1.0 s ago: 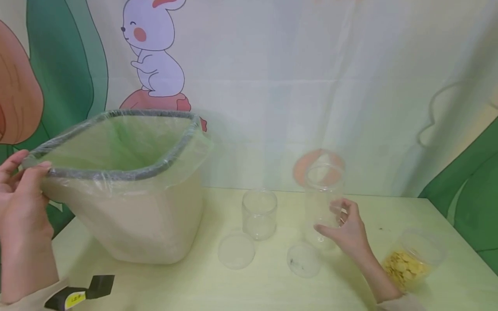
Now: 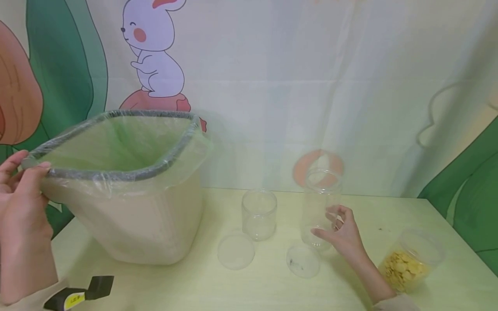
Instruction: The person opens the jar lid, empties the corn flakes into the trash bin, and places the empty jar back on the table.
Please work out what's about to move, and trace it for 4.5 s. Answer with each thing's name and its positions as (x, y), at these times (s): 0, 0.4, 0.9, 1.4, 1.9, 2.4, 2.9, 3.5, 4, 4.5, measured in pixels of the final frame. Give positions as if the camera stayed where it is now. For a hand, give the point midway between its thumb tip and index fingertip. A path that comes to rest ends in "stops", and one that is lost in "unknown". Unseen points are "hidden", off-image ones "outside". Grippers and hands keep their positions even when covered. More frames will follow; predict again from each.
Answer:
left hand: (56, 156) (57, 157) (56, 157) (48, 162) (45, 164) (69, 165) (137, 168) (217, 185) (278, 204) (333, 225)
right hand: (316, 213) (318, 214) (318, 214) (325, 215) (331, 222) (340, 229) (373, 231) (404, 234) (415, 238) (415, 239)

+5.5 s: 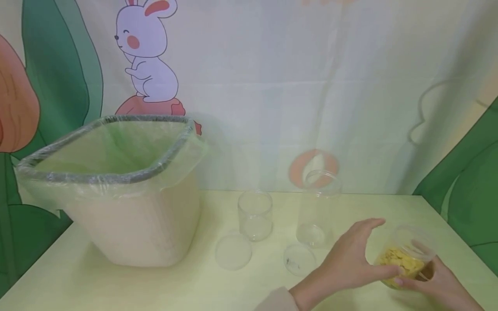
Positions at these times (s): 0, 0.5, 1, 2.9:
clear jar of corn flakes: (405, 258) (406, 258) (409, 260) (407, 269)
clear round lid of the corn flakes jar: (414, 241) (413, 241) (414, 241) (395, 251)
left hand: (381, 235) (394, 237) (398, 234) (383, 243)
right hand: (392, 247) (389, 250) (389, 253) (398, 261)

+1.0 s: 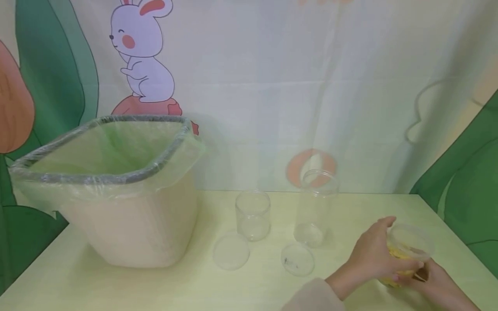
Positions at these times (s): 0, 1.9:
clear round lid of the corn flakes jar: (410, 239) (391, 249)
left hand: (395, 232) (379, 241)
right hand: (386, 251) (395, 259)

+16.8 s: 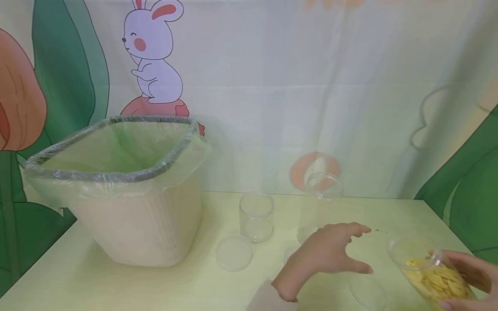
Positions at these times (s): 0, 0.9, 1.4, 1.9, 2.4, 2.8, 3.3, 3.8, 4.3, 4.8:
clear jar of corn flakes: hidden (405, 261) (385, 251) (363, 241) (339, 229) (315, 217) (287, 202) (261, 181) (243, 163) (227, 154)
left hand: (361, 243) (324, 226) (298, 216) (271, 205) (238, 193) (205, 182) (156, 171) (116, 168) (83, 167) (73, 165)

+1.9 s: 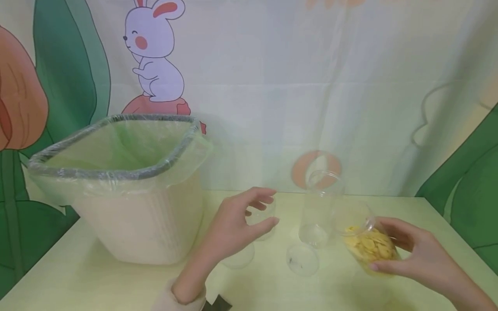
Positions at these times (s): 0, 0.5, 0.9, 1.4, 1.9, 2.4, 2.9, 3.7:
clear jar of corn flakes: (365, 238) (341, 226) (317, 214) (289, 199) (264, 179) (245, 160) (229, 152) (200, 141)
left hand: (274, 203) (240, 191) (208, 180) (160, 169) (120, 166) (87, 165) (77, 163) (78, 162)
right hand: (361, 233) (341, 224) (315, 213) (288, 203) (265, 182) (249, 165) (235, 158) (209, 148)

